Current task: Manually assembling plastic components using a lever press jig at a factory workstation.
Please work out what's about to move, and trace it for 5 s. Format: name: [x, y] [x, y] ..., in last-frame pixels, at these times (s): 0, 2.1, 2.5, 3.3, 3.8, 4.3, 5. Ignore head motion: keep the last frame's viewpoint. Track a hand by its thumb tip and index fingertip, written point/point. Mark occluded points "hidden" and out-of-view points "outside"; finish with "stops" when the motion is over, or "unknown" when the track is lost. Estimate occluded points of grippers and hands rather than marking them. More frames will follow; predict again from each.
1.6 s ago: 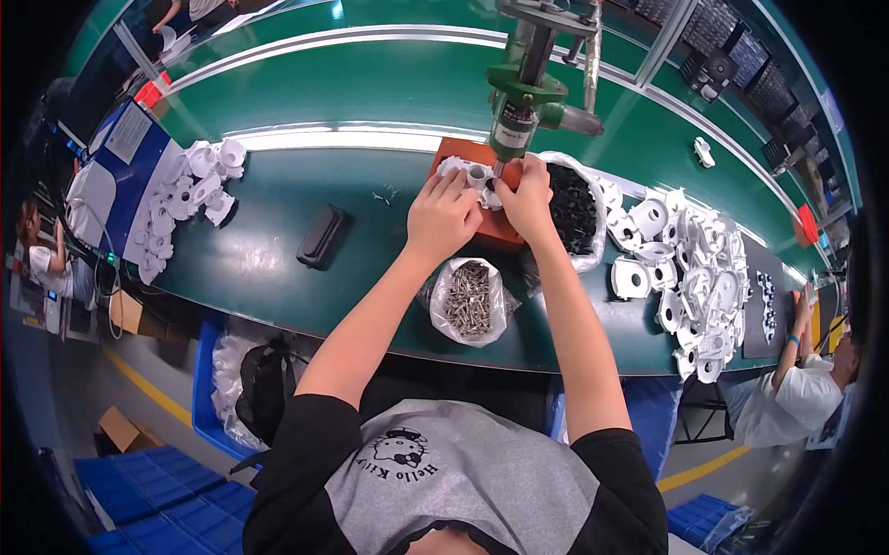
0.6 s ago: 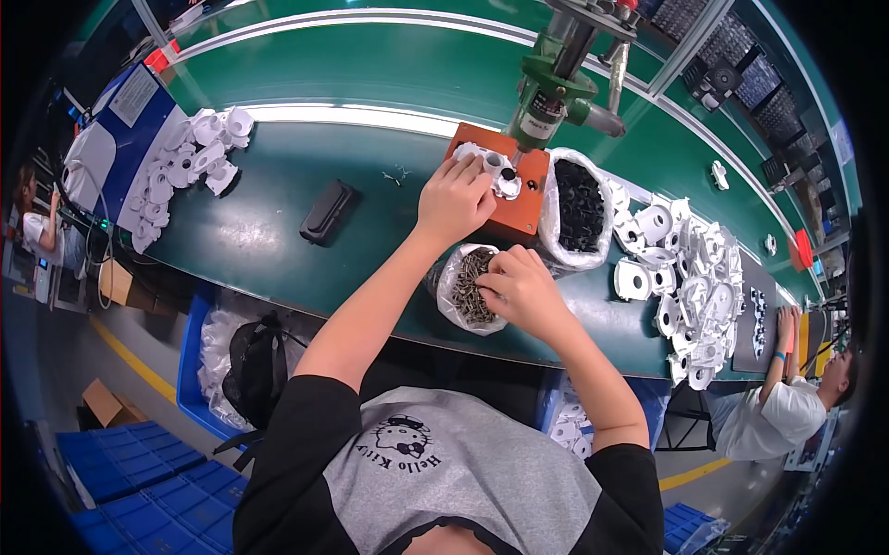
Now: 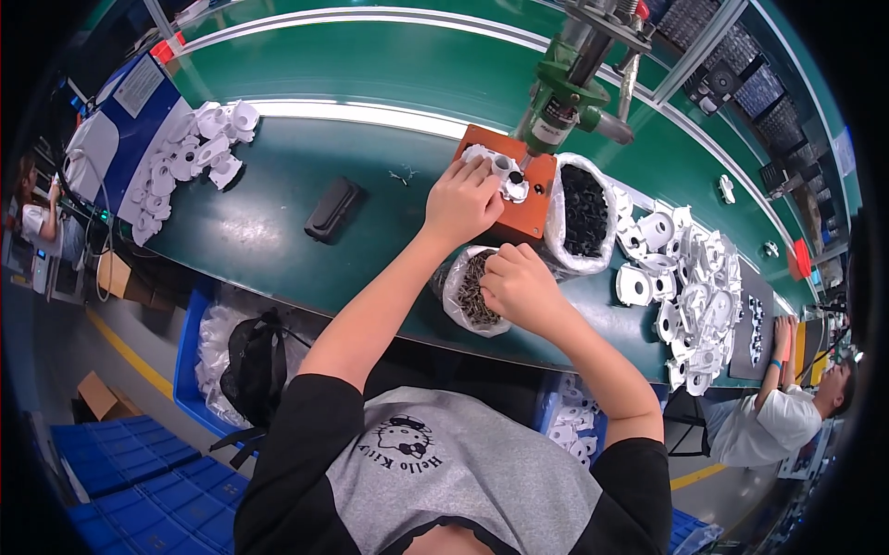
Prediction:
white plastic assembly: [496, 172] [486, 165] [487, 165] [469, 154] [505, 155] [514, 165] [496, 158]
press lever with red knob: [631, 71] [631, 71] [631, 71] [636, 78] [680, 137] [698, 143] [632, 68]
metal pin: [482, 283] [521, 171] [521, 170] [520, 170] hidden hidden hidden
left hand: [492, 188]/[488, 181] [492, 189]/[490, 181] [492, 189]/[489, 181] [493, 196]/[494, 178] [500, 191]/[496, 184] [506, 189]/[504, 178] [493, 190]/[479, 147]
right hand: [487, 291]/[492, 288] [518, 172]/[522, 168] [518, 173]/[527, 176] [660, 2]/[645, 4] [811, 195]/[787, 185] [767, 193]/[745, 193] [582, 319]/[607, 292]

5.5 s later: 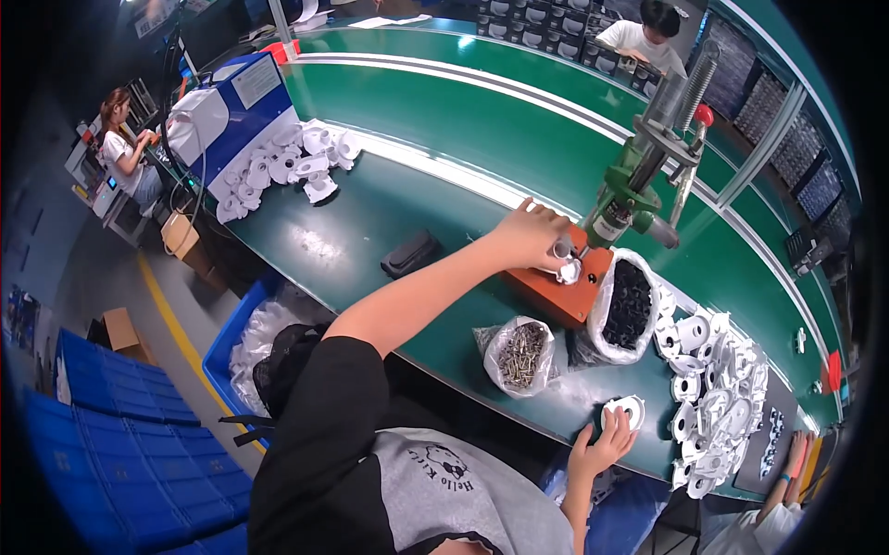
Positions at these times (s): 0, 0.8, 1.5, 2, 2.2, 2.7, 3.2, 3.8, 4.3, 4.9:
white plastic assembly: [558, 257] [551, 135] stops
white plastic cover plate: [624, 415] [618, 420] [636, 416] [606, 383] [567, 353] [558, 350] [565, 342] [549, 344] stops
white plastic housing: hidden [325, 184] [302, 192] [454, 246] [540, 323] [542, 320] [536, 309] [520, 311] [520, 327] [518, 330]
left hand: [560, 264]/[557, 229] [354, 186]/[341, 171] [306, 197]/[296, 186] [413, 250]/[417, 245] [512, 323]/[513, 317] [516, 326]/[527, 301] [518, 332]/[527, 314] [515, 335]/[515, 296] [507, 343]/[515, 308] [529, 360]/[526, 316]
right hand: [590, 428]/[606, 412] [592, 435]/[608, 420] [632, 423]/[650, 416] [606, 393]/[602, 375] [578, 358]/[556, 327] [570, 359]/[550, 331] [570, 356]/[564, 330] [549, 356]/[544, 339] stops

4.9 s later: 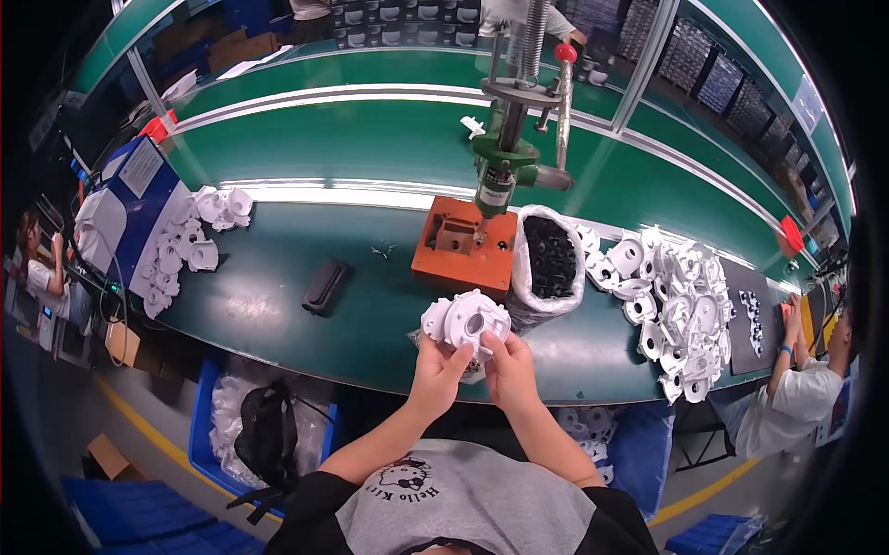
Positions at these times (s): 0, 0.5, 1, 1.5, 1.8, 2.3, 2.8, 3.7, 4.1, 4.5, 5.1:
white plastic cover plate: [476, 322] [484, 315] [478, 316] [478, 320] [478, 319] [472, 321] [472, 325] [461, 233] [469, 239] stops
white plastic housing: [444, 321] [455, 310] [450, 308] [449, 308] [450, 310] [443, 308] [447, 316] [456, 226] [461, 231] stops
small black plastic wheel: hidden hidden hidden hidden hidden hidden hidden hidden hidden [558, 272] [502, 242]
left hand: [465, 345]/[448, 304] [477, 342]/[459, 297] [475, 342]/[453, 293] [468, 345]/[451, 292] [472, 346]/[452, 295] [468, 346]/[447, 292] [460, 344]/[438, 299] [451, 242]/[456, 230] [458, 251]/[455, 242] stops
right hand: [486, 333]/[478, 319] [492, 328]/[478, 322] [487, 332]/[475, 325] [483, 343]/[476, 333] [484, 344]/[474, 330] [479, 346]/[473, 335] [472, 346]/[469, 345] [540, 274]/[541, 272] [556, 275]/[556, 266] [556, 279]/[559, 261] [507, 238]/[506, 235]

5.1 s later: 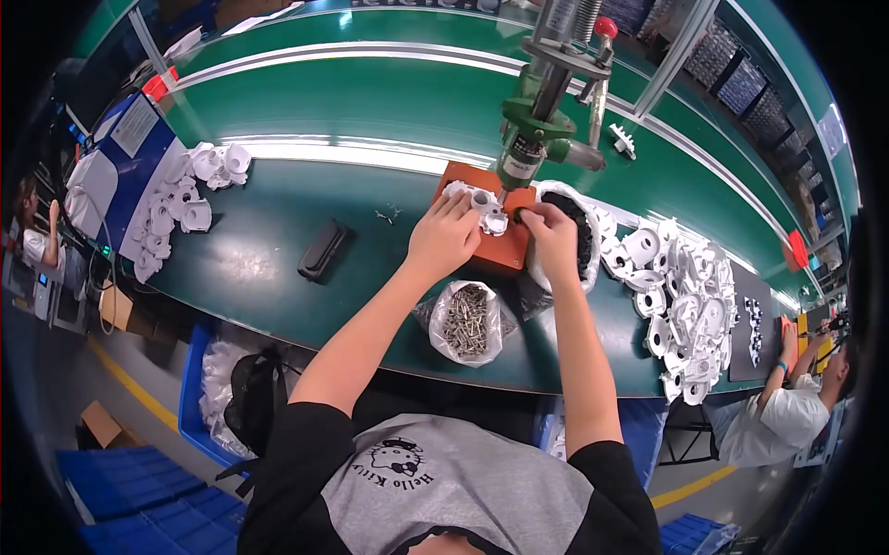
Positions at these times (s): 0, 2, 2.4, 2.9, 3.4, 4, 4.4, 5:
small black plastic wheel: [518, 216] [494, 210] stops
left hand: [473, 224]/[470, 213] [383, 228]/[387, 220] [377, 221]/[385, 211] [382, 219]/[379, 214] [368, 233]/[365, 228] [376, 211]/[374, 209] [392, 219]/[370, 216] [373, 195]/[367, 196]
right hand: [524, 213]/[523, 210] [495, 209]/[505, 195] stops

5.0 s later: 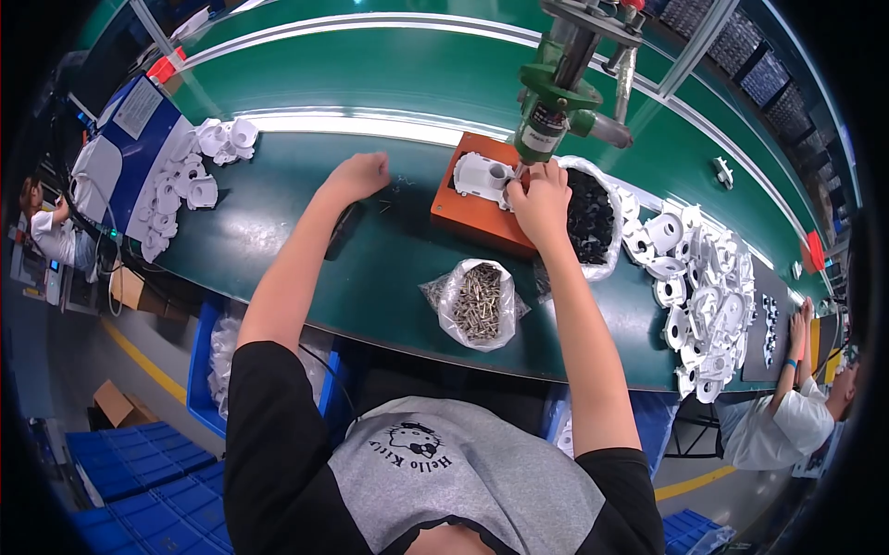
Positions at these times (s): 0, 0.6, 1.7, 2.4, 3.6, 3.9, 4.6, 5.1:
white plastic cover plate: [485, 179] [485, 179] [485, 179] [485, 179] [485, 179] [485, 179] [502, 187] [505, 190]
white plastic housing: [482, 175] [482, 175] [482, 175] [482, 175] [482, 175] [482, 175] [495, 177] [501, 181]
left hand: [385, 168]/[379, 169] [397, 160]/[396, 164] [405, 113]/[415, 125] [348, 97]/[338, 93] [341, 88]/[320, 75] [477, 141]/[470, 109] [488, 165]/[486, 151] [506, 192]/[502, 159]
right hand: [512, 184]/[525, 169] [511, 185]/[524, 170] [516, 184]/[527, 173] [513, 185]/[522, 176] [512, 190]/[522, 178] [513, 180]/[526, 170] [579, 221]/[585, 215] [502, 279]/[502, 271]

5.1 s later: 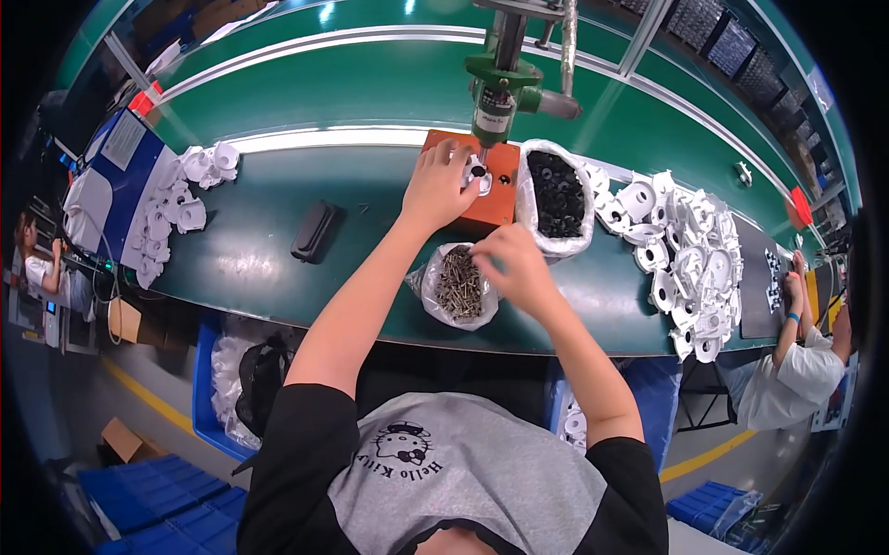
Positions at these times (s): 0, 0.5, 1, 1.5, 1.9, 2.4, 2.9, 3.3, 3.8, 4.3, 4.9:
press lever with red knob: [569, 39] [569, 39] [569, 39] [569, 39] [569, 39] [569, 39] [587, 49] [593, 50] [570, 184] [577, 33] [565, 41]
metal pin: hidden hidden [458, 281] [489, 167] [486, 167] [487, 166] hidden hidden hidden hidden hidden
left hand: [474, 179]/[467, 149] [475, 180]/[467, 154] [481, 183]/[469, 155] [486, 189]/[467, 155] [485, 190]/[466, 160] [486, 189]/[467, 161] [493, 190]/[474, 160] [490, 190]/[469, 159] [485, 191]/[464, 160] [471, 175]/[460, 146] [457, 172]/[452, 141]
right hand: [480, 260]/[478, 252] [453, 293]/[453, 285] [462, 284]/[466, 280] [496, 168]/[495, 169] [487, 168]/[491, 169] [488, 168]/[488, 159] outside [744, 17]/[729, 34] [520, 341]/[531, 312] outside [591, 226]/[596, 216]

